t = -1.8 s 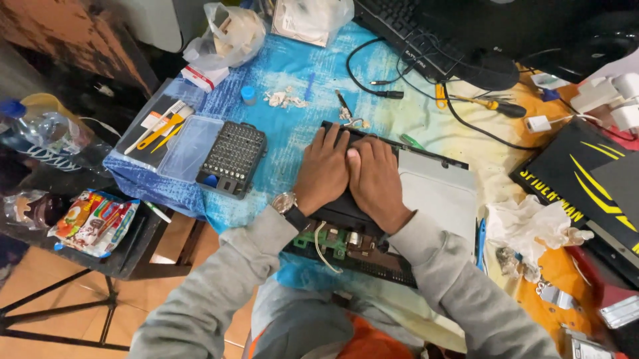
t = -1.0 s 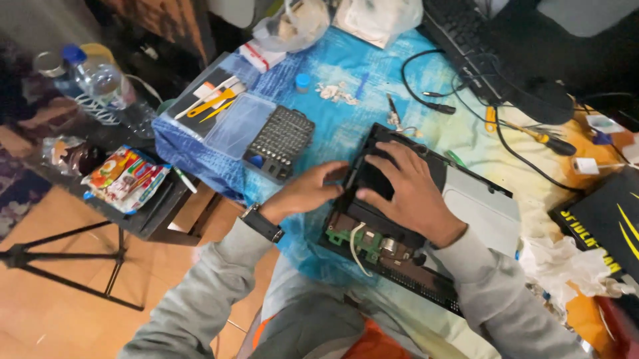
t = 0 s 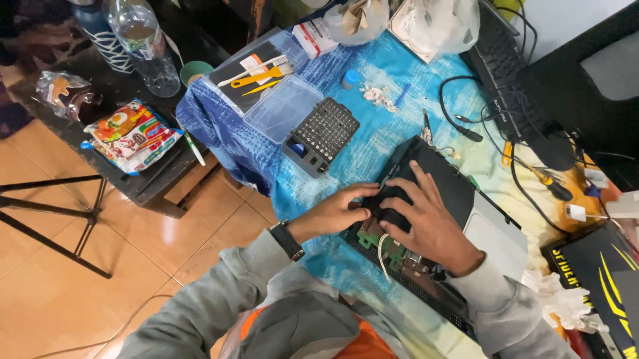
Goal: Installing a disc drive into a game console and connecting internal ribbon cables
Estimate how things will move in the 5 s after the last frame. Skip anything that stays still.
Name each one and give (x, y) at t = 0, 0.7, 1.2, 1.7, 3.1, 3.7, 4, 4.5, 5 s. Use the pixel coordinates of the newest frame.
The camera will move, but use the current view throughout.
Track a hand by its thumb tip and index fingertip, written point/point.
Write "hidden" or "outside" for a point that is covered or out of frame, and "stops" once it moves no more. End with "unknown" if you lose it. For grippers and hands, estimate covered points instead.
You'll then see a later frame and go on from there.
black power supply unit: (424, 199) (429, 198) (435, 200) (429, 199) (440, 200) (446, 201) stops
left hand: (367, 213)/(382, 191) (373, 220)/(382, 206) (379, 219)/(393, 190) (384, 211)/(387, 180) (449, 169)/(429, 146) (458, 210)/(426, 162) (430, 246)/(436, 179) (425, 245)/(439, 189) (424, 248)/(437, 191)
right hand: (384, 224)/(383, 208) (387, 221)/(391, 204) (398, 220)/(409, 173) (417, 169)/(430, 149) (461, 185)/(459, 174) (464, 180)/(473, 172) (459, 178)/(467, 180) (464, 172)/(471, 179) (462, 170)/(463, 176)

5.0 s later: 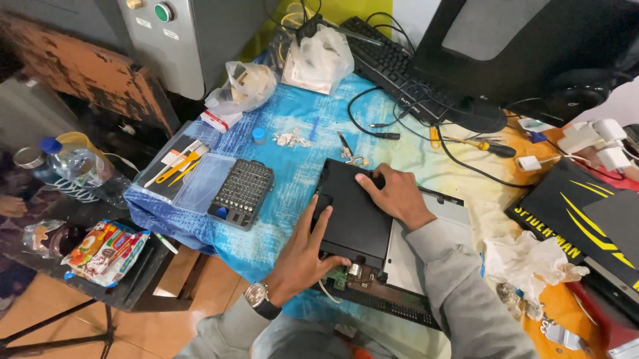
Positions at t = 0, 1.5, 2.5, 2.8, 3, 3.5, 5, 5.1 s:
black power supply unit: (356, 211) (362, 194) (362, 194) (362, 194) (362, 194) (356, 217) stops
yellow and black screwdriver: (487, 147) (487, 147) (490, 158) (483, 207) (456, 260) (407, 349) (359, 343) (358, 342)
left hand: (349, 261)/(331, 207) (444, 206)/(447, 192) (474, 138)/(461, 120) (449, 169)/(449, 158) (408, 222)/(403, 201) (369, 261)/(380, 221) (362, 259)/(357, 216) (361, 257)/(356, 215)
right hand: (359, 177)/(375, 181) (494, 170)/(496, 160) (488, 167)/(495, 157) (486, 209)/(483, 193) (459, 262)/(452, 247) (406, 340)/(399, 321) (357, 336)/(365, 307) (355, 337)/(364, 305)

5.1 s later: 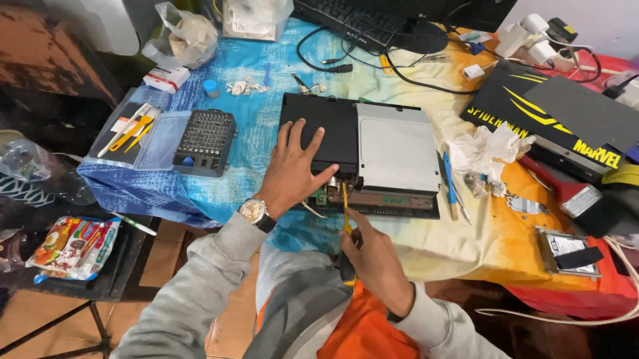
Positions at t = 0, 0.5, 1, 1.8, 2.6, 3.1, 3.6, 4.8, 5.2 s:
black power supply unit: (321, 133) (320, 133) (320, 133) (321, 134) (319, 130) (319, 107) (333, 50) (404, 99) (414, 79)
yellow and black screwdriver: (346, 239) (347, 237) (346, 214) (351, 230) (360, 217) (348, 195) (434, 78) (450, 91) (453, 90)
left hand: (334, 167)/(321, 129) (335, 167)/(320, 133) (335, 165)/(319, 133) (336, 165)/(321, 132) (333, 152)/(317, 124) (308, 127)/(294, 99) (278, 41)/(307, 51) (380, 84)/(367, 94) (401, 30)/(390, 46)
right hand: (342, 235)/(345, 209) (343, 232)/(348, 203) (341, 231)/(346, 200) (349, 215)/(349, 193) (359, 200)/(355, 180) (340, 186)/(336, 156) (411, 66)/(423, 51) (439, 87)/(450, 94) (440, 82)/(451, 84)

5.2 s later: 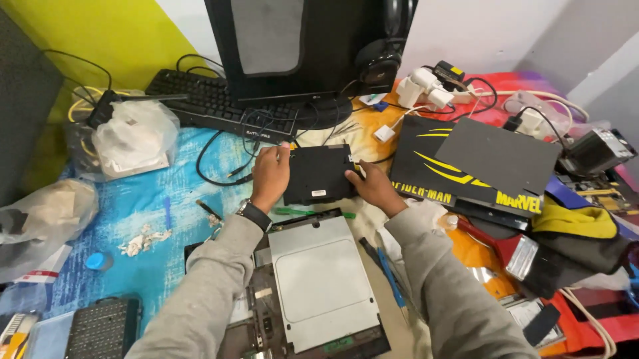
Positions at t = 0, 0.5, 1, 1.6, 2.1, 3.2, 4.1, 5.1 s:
hard drive in metal caddy: (534, 321) (534, 321) (534, 321) (534, 321) (534, 321) (481, 301) (439, 289) (337, 250)
black plastic cover strip: (540, 325) (540, 325) (540, 325) (540, 325) (534, 316) (523, 317) hidden hidden
left hand: (284, 142)/(283, 150) (389, 257)/(388, 254) (391, 303)/(386, 302) (392, 300)/(389, 303) (497, 343)/(492, 306) (492, 334)/(462, 275) (456, 323)/(424, 266) outside/(366, 345)
right hand: (345, 170)/(359, 161) (398, 253)/(401, 248) (408, 321)/(408, 315) (405, 319)/(410, 313) (533, 308)/(561, 306) (533, 316)/(527, 311) (467, 299)/(467, 283) (374, 263)/(372, 250)

